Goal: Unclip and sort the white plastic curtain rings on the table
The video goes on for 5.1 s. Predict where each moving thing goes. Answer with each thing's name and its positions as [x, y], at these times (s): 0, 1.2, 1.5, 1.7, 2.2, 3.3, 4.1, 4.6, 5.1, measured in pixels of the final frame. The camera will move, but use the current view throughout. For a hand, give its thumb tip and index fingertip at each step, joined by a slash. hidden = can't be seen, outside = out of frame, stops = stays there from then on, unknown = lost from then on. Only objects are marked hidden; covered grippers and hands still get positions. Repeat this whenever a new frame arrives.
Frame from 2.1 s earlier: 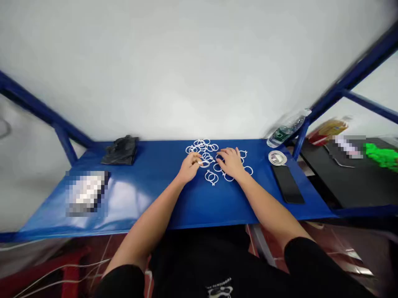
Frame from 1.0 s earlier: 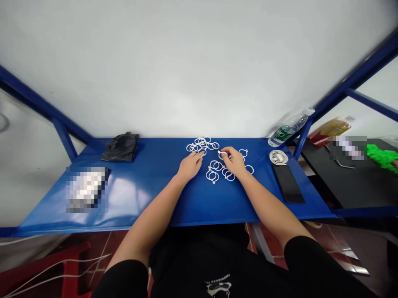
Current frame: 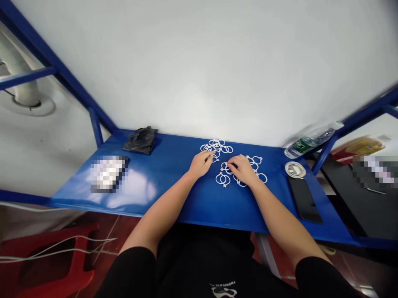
white plastic curtain ring: hidden [237, 160] [237, 159] [236, 158] [236, 163] [225, 162] [224, 162] hidden hidden
left hand: [212, 156]/[216, 153] [207, 158]/[214, 157] [207, 159]/[214, 157] [207, 159]/[215, 158] [211, 157]/[215, 155] [206, 156]/[212, 155] [212, 161]/[220, 165] [220, 173]/[226, 178] [216, 164]/[221, 161]
right hand: [228, 164]/[227, 166] [237, 159]/[231, 158] [240, 161]/[232, 161] [240, 160]/[232, 158] [243, 161]/[236, 164] [226, 167]/[222, 164] [224, 170]/[221, 165] [223, 168]/[221, 159] [224, 164]/[223, 158]

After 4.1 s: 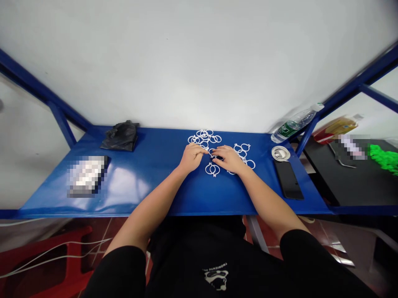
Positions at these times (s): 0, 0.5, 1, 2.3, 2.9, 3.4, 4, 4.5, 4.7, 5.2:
left hand: [200, 152]/[208, 155] [209, 163]/[215, 168] [205, 155]/[210, 152] [199, 154]/[202, 156] [200, 154]/[203, 158] [200, 154]/[205, 154] [209, 154]/[211, 151] [200, 151]/[201, 143] [197, 149]/[199, 144] [195, 146]/[197, 141]
right hand: [213, 160]/[209, 155] [213, 158]/[210, 149] [213, 154]/[212, 148] [223, 149]/[218, 148] [226, 150]/[221, 154] [223, 149]/[217, 149] [226, 150]/[219, 153] [224, 151]/[216, 150] stops

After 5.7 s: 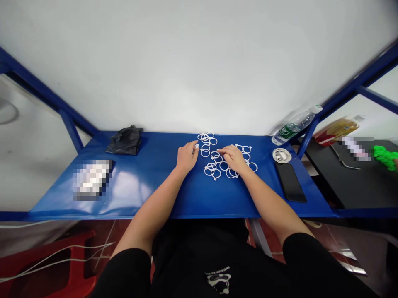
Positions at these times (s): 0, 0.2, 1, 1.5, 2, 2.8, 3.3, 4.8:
white plastic curtain ring: [197, 147] [197, 147] [201, 147] [212, 153] [214, 156] [208, 156] [207, 154] hidden
white plastic curtain ring: hidden hidden hidden hidden hidden [223, 153] [228, 151] [228, 144]
left hand: [197, 148]/[198, 141] [199, 148]/[199, 142] [199, 150]/[202, 143] [211, 157]/[213, 153] [211, 159]/[213, 157] [205, 155]/[207, 152] [205, 154]/[208, 153] [206, 153]/[206, 149]
right hand: [225, 153]/[216, 153] [227, 153]/[217, 152] [225, 152]/[217, 151] [216, 158]/[213, 149] [213, 162]/[210, 151] [225, 153]/[219, 148] [223, 151]/[221, 146] [227, 153]/[218, 145]

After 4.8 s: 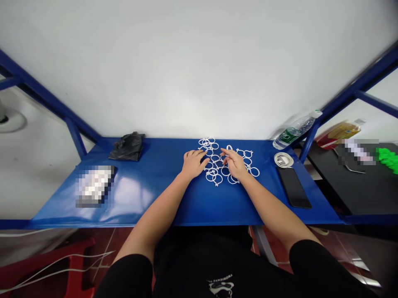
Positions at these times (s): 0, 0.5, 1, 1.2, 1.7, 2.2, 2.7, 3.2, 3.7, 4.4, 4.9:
white plastic curtain ring: [229, 149] [229, 149] [227, 151] [225, 153] [224, 158] hidden hidden hidden hidden hidden hidden
white plastic curtain ring: hidden [210, 152] [210, 152] [210, 152] [210, 152] [210, 152] [208, 150] [215, 149] [224, 151] [224, 153] [220, 157]
left hand: [208, 159]/[208, 154] [198, 154]/[197, 148] [197, 154]/[197, 154] [198, 155]/[200, 154] [196, 154]/[201, 153] [193, 155]/[199, 150] [195, 155]/[200, 150] [195, 153]/[199, 150] [199, 154]/[200, 151] [197, 156]/[202, 156] [199, 156]/[205, 154]
right hand: [229, 158]/[220, 150] [229, 159]/[219, 150] [229, 161]/[218, 156] [227, 162]/[218, 151] [224, 157]/[220, 157] [216, 150]/[212, 148] [211, 153]/[213, 152] [219, 150]/[222, 151] [226, 149]/[226, 149] [230, 155]/[225, 156] [226, 158]/[218, 157]

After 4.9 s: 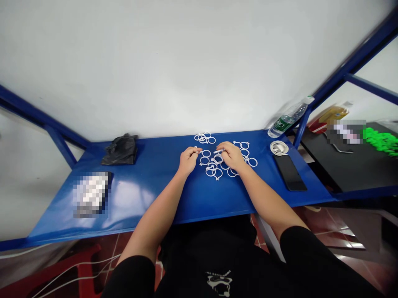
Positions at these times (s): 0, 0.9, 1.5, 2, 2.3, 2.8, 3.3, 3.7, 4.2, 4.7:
left hand: [196, 153]/[202, 150] [201, 161]/[209, 154] [195, 150]/[198, 149] [198, 152]/[199, 148] [194, 148]/[196, 145] [197, 149]/[197, 146] [199, 150]/[200, 148] [197, 153]/[202, 149] [198, 153]/[204, 151] [198, 156]/[204, 154]
right hand: [224, 152]/[216, 151] [203, 142]/[200, 137] [202, 144]/[201, 145] [214, 153]/[220, 154] [217, 154]/[218, 141] [217, 153]/[217, 148] [219, 152]/[216, 149] [219, 147]/[216, 146] [222, 151]/[215, 151] [221, 153]/[214, 153]

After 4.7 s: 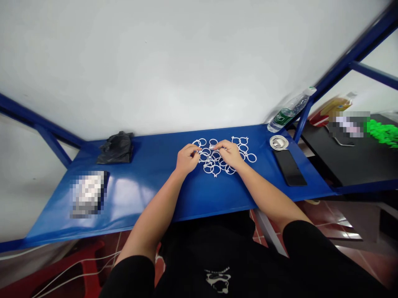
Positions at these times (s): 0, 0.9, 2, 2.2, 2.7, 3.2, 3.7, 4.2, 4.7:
right hand: [218, 149]/[211, 149] [263, 136]/[279, 131] [266, 136]/[275, 133] [269, 135]/[278, 133] [275, 136]/[288, 133] [275, 161]/[302, 150] [280, 163]/[305, 152] unknown

